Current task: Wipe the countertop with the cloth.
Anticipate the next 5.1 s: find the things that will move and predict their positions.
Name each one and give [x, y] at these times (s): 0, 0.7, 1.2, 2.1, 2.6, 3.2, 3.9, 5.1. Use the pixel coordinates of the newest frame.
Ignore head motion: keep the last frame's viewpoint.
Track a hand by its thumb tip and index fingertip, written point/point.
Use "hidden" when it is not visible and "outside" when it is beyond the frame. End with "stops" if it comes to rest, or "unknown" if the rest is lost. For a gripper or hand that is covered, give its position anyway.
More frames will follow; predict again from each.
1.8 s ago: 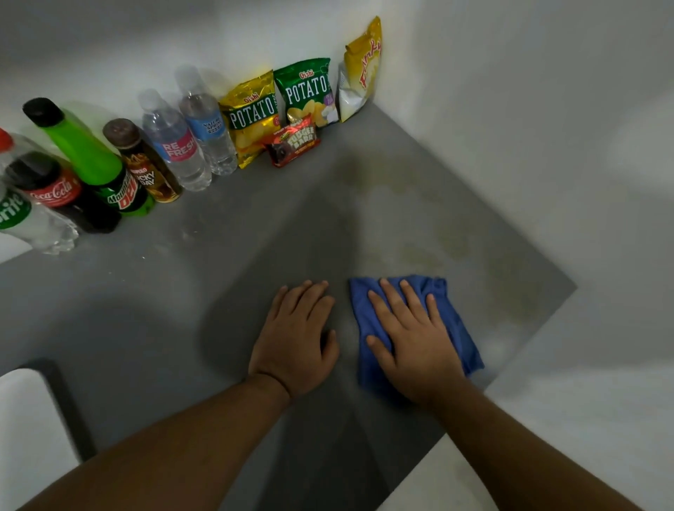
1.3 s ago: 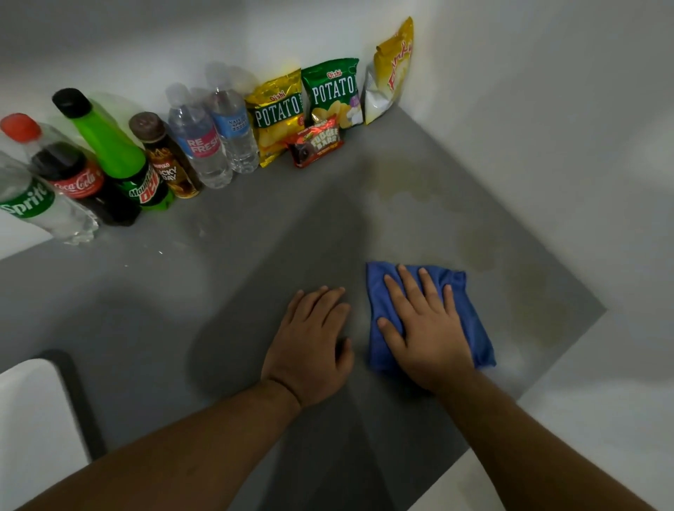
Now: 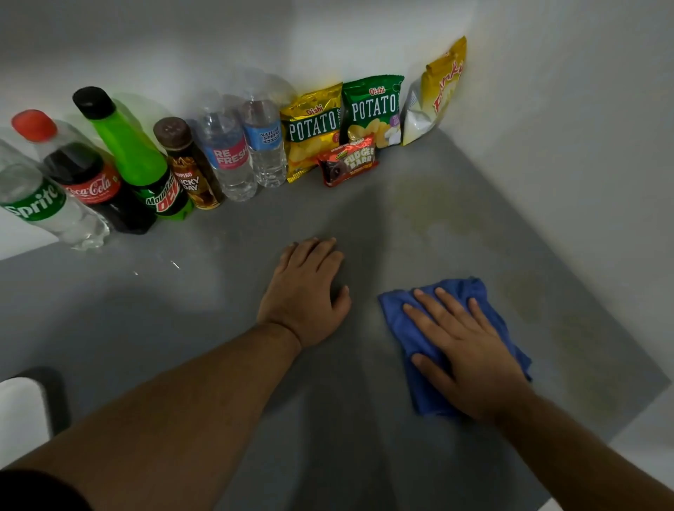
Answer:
blue cloth: [455, 343] [448, 288] [440, 270] [401, 257] [411, 250] [431, 247] [450, 206] [442, 202]
left hand: [343, 287]/[335, 257] [343, 287]/[335, 256] [342, 287]/[335, 256] [342, 288]/[334, 256] [342, 288]/[334, 257] [362, 248]/[355, 225] stops
right hand: [415, 352]/[411, 304] [411, 286]/[413, 247] [406, 270]/[403, 234] [372, 260]/[363, 230] [382, 250]/[375, 220] [403, 247]/[395, 218] [421, 201]/[420, 175] [409, 196]/[415, 171]

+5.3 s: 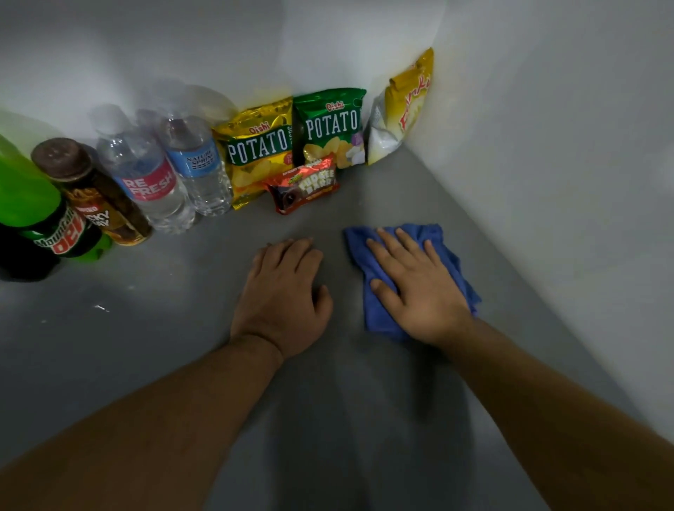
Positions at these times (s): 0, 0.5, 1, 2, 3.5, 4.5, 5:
blue cloth: [409, 278] [418, 290] [436, 311] [495, 426] [555, 500] [588, 453] [583, 428]
left hand: [321, 288]/[311, 259] [322, 288]/[312, 258] [328, 295]/[323, 268] [377, 388]/[375, 350] [430, 414]/[434, 376] [434, 413]/[436, 377] [429, 363]/[416, 322]
right hand: [376, 277]/[372, 241] [380, 285]/[386, 246] [400, 302]/[408, 265] [452, 407]/[464, 357] [523, 485]/[522, 424] [550, 439]/[545, 383] [541, 426]/[537, 365]

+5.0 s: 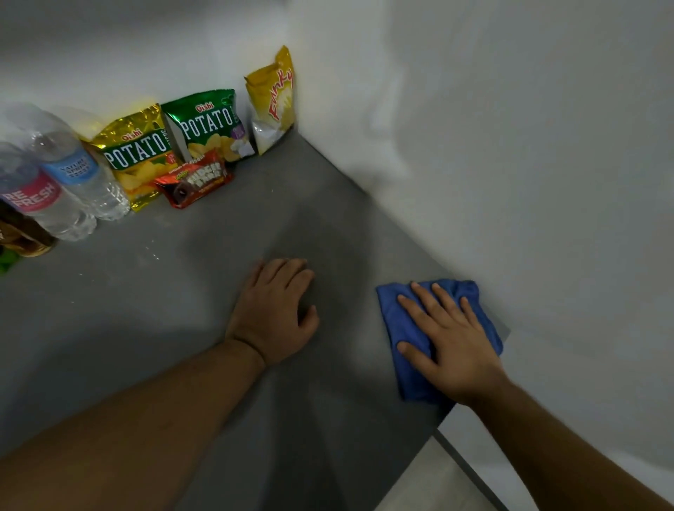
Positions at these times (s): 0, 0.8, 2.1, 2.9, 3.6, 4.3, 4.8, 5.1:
blue cloth: [437, 336] [377, 280] [331, 202] [284, 208] [205, 264] [44, 345] outside outside
left hand: [312, 309]/[305, 280] [309, 304]/[302, 274] [310, 307]/[304, 273] [213, 304]/[216, 284] outside outside outside outside
right hand: [404, 341]/[405, 295] [339, 283]/[343, 249] [305, 201]/[299, 179] [254, 207]/[251, 181] [169, 269]/[172, 234] outside outside outside

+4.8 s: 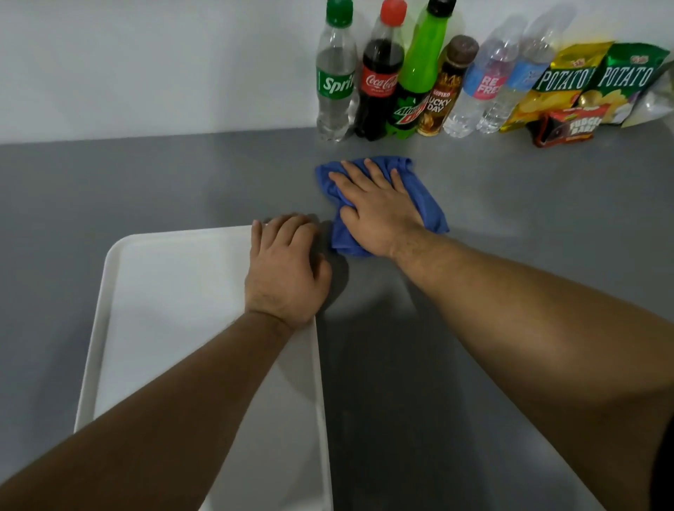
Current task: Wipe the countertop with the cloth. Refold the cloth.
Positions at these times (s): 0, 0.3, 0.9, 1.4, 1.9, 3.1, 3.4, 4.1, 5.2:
blue cloth: [379, 205] [384, 255] [410, 408] [457, 480] [622, 445] [648, 375] [476, 382] [413, 440] outside
left hand: [318, 259]/[313, 233] [315, 258]/[313, 240] [321, 261]/[319, 242] [390, 341]/[388, 305] [467, 358]/[461, 323] [448, 344]/[438, 310] [397, 337]/[393, 300] [393, 380]/[387, 359] [143, 468]/[168, 462]
right hand: [345, 206]/[336, 172] [350, 260]/[335, 221] [370, 409]/[364, 354] [421, 466]/[418, 410] [587, 420]/[591, 372] [612, 346]/[619, 308] [433, 364]/[441, 315] [448, 399]/[436, 351] [433, 474]/[437, 487]

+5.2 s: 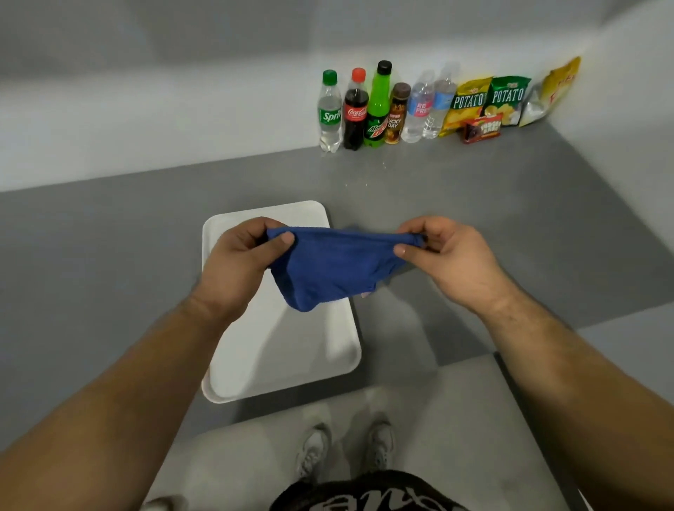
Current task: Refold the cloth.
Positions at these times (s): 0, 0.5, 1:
blue cloth: [339, 261] [313, 370] [317, 356]
left hand: [288, 238]/[294, 242] [263, 404]/[271, 400] [271, 348]/[277, 339]
right hand: [397, 252]/[395, 240] [365, 397]/[355, 391] [362, 336]/[363, 325]

